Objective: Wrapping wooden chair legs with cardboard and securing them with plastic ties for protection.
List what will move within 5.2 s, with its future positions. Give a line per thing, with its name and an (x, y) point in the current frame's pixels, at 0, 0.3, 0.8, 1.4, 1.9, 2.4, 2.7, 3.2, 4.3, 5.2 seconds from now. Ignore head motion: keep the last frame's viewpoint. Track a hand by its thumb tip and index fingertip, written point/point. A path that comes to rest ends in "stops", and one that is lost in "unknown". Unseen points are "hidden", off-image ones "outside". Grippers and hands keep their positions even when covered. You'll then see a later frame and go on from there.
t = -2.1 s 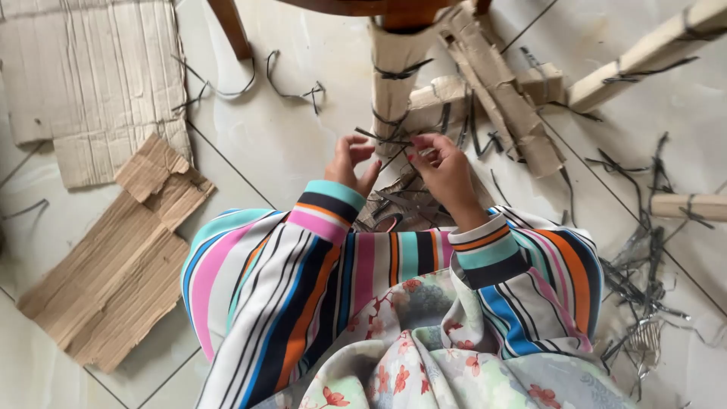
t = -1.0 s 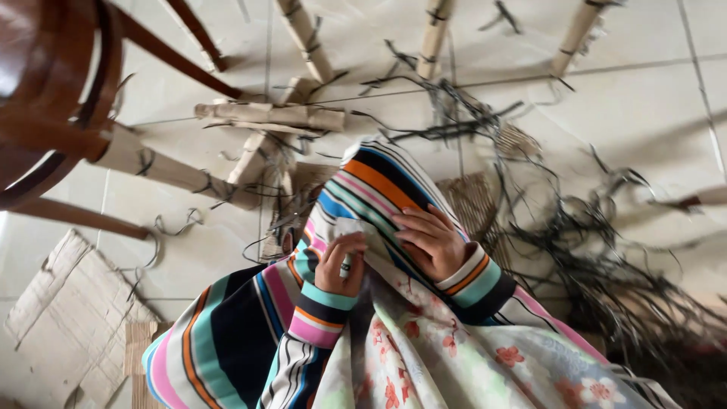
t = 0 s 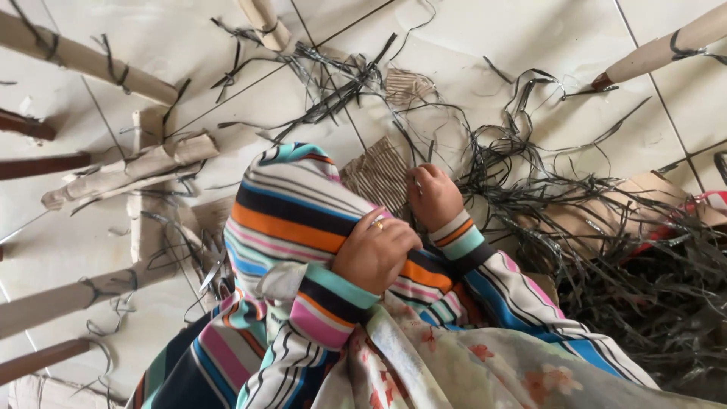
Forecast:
black-handled scissors: (212, 274) (212, 274) (212, 274) (212, 274) (212, 274) (212, 274) (212, 274) (212, 274) (212, 274) (240, 244)
long black plastic tie: (402, 131) (408, 124) (362, 154) (331, 186) (341, 197) (306, 289) outside outside (150, 300) (105, 344)
left hand: (406, 248)/(414, 243) (411, 239)/(418, 229) (379, 226)/(387, 207) (298, 292)/(309, 292) (287, 358)/(286, 359) (264, 393)/(259, 387) outside/(228, 370) outside (116, 317)/(131, 302) (98, 330)/(114, 316)
right hand: (411, 185)/(410, 175) (411, 178)/(418, 169) (387, 211)/(385, 197) (389, 207)/(382, 194) (413, 212)/(411, 208) (363, 286)/(359, 312) (277, 382)/(261, 396) outside (213, 238)/(209, 231) (229, 216)/(224, 217)

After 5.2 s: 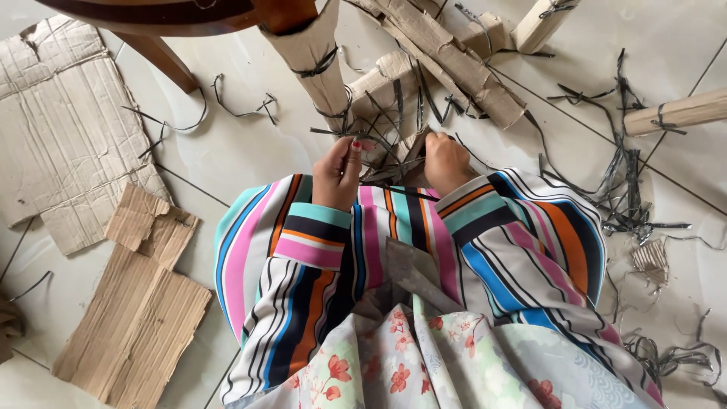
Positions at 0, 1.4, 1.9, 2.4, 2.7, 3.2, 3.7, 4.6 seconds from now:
black-handled scissors: (398, 168) (450, 167) (435, 141) (439, 130) (449, 138) (473, 148) (454, 222) (450, 216)
long black plastic tie: (407, 192) (448, 239) (435, 227) (432, 215) (433, 213) (437, 194) (421, 174) (472, 185)
left hand: (352, 144)/(369, 148) (369, 166)/(394, 168) (370, 174)/(392, 193) (371, 172)/(391, 193) (403, 180)/(414, 200) (417, 174)/(432, 159) (376, 154)/(364, 113) (390, 185)/(405, 153)
right hand: (438, 153)/(432, 149) (469, 196)/(503, 179) (448, 166)/(480, 157) (443, 157)/(455, 151) (413, 170)/(426, 152) (440, 144)/(472, 133) (480, 262)/(428, 277) (461, 235)/(436, 251)

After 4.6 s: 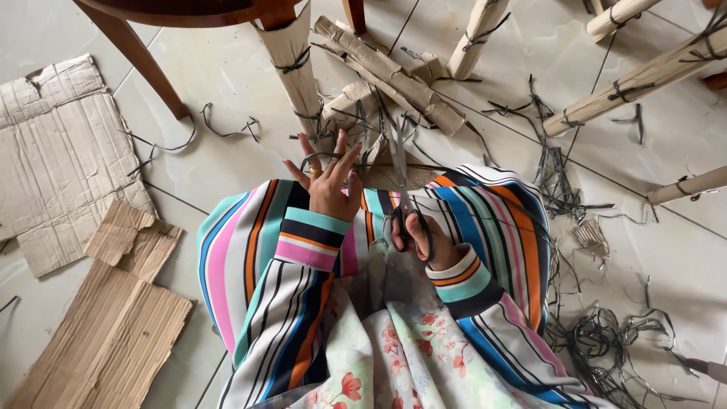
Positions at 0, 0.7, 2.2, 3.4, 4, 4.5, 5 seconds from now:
black-handled scissors: (403, 193) (416, 191) (407, 191) (391, 195) (386, 219) (388, 228) (392, 216)
long black plastic tie: (418, 167) (397, 160) (401, 154) (406, 171) (432, 211) (433, 230) (446, 237)
left hand: (352, 175)/(362, 143) (343, 168)/(355, 129) (351, 153)/(359, 130) (345, 175)/(329, 176) (364, 180)/(393, 194) (368, 180)/(368, 206) (381, 190)/(375, 219)
right hand: (415, 212)/(397, 235) (432, 202)/(405, 228) (431, 203)/(389, 228) (407, 220)/(392, 246) (431, 238)/(393, 259) (434, 245)/(400, 273) (430, 235)/(401, 262)

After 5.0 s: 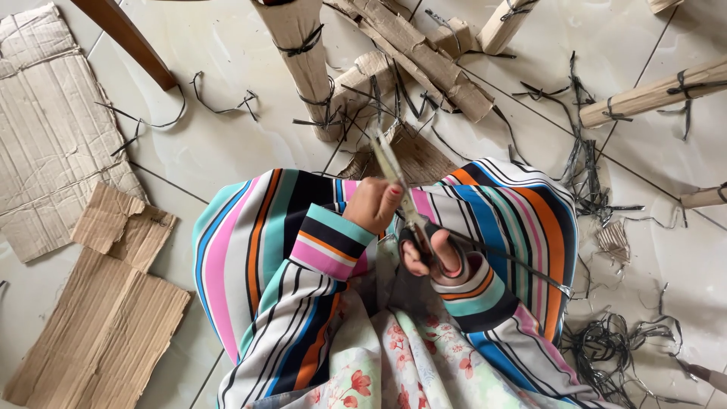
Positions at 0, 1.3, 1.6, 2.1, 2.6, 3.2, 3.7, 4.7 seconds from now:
black-handled scissors: (407, 207) (507, 197) (481, 128) (471, 127) (448, 102) (385, 137) (447, 146) (422, 156)
long black plastic tie: (468, 241) (425, 204) (392, 175) (402, 126) (487, 149) (450, 125) (387, 112) (385, 93)
left hand: (398, 185)/(388, 212) (377, 166)/(379, 208) (347, 170)/(356, 198) (354, 147)/(368, 124) (375, 124)/(396, 133) (361, 112)/(377, 115) (323, 91)/(337, 96) (345, 100)/(365, 96)
right hand: (448, 233)/(413, 257) (445, 208)/(458, 207) (416, 153)/(431, 153) (437, 163)/(448, 165) (418, 132)/(424, 145) (385, 179)/(396, 175) (441, 185)/(455, 193) (465, 183)/(440, 210)

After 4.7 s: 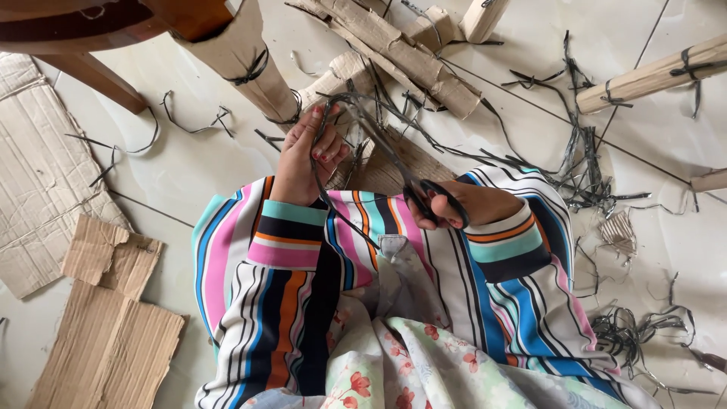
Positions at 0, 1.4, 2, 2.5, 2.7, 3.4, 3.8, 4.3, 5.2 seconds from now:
black-handled scissors: (400, 168) (392, 164) (384, 170) (376, 167) (374, 166) (370, 156) (402, 130) (372, 153) (378, 143)
long black plastic tie: (358, 100) (379, 116) (390, 136) (391, 148) (393, 152) (395, 153) (383, 142) (380, 151) (364, 156)
left hand: (315, 111)/(337, 106) (357, 130)/(360, 106) (336, 121)/(373, 134) (332, 122)/(359, 136) (338, 124)/(364, 142) (372, 151)/(375, 169) (359, 136)/(377, 162) (351, 139)/(374, 168) (373, 152)/(373, 170)
right hand: (444, 199)/(424, 221) (412, 193)/(414, 207) (408, 197)/(412, 213) (395, 194)/(394, 213) (396, 194)/(389, 213) (379, 192)/(405, 210) (382, 171)/(403, 164) (376, 182)/(393, 171) (383, 179)/(402, 171)

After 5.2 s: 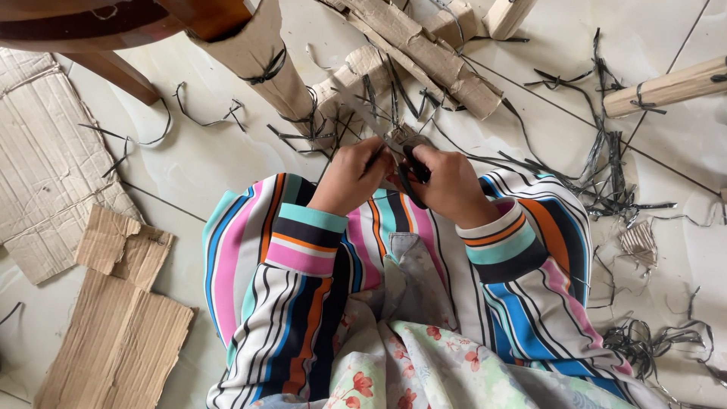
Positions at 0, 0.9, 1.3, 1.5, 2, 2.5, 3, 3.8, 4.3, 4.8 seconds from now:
black-handled scissors: (392, 141) (409, 124) (432, 113) (441, 110) (390, 169) (416, 185) (412, 187) (399, 161) (383, 184) (362, 199)
long black plastic tie: (377, 155) (370, 155) (405, 130) (406, 131) (395, 125) (348, 128) (339, 133) (369, 118) (368, 131) (357, 117)
left hand: (386, 151)/(386, 169) (385, 148)/(404, 128) (400, 153)/(417, 124) (405, 157)/(419, 126) (377, 131)/(376, 100) (324, 104)/(320, 78) (311, 106)/(312, 81) (336, 118)/(358, 107) (335, 110)/(360, 105) (325, 118)/(393, 161)
right hand: (396, 178)/(415, 171) (398, 164)/(419, 167) (398, 156)/(409, 154) (404, 156)/(412, 151) (389, 213)/(391, 200) (441, 246)/(423, 244) (468, 205)/(402, 227) (409, 198)/(399, 229) (389, 217)/(399, 242) (384, 246)/(386, 263)

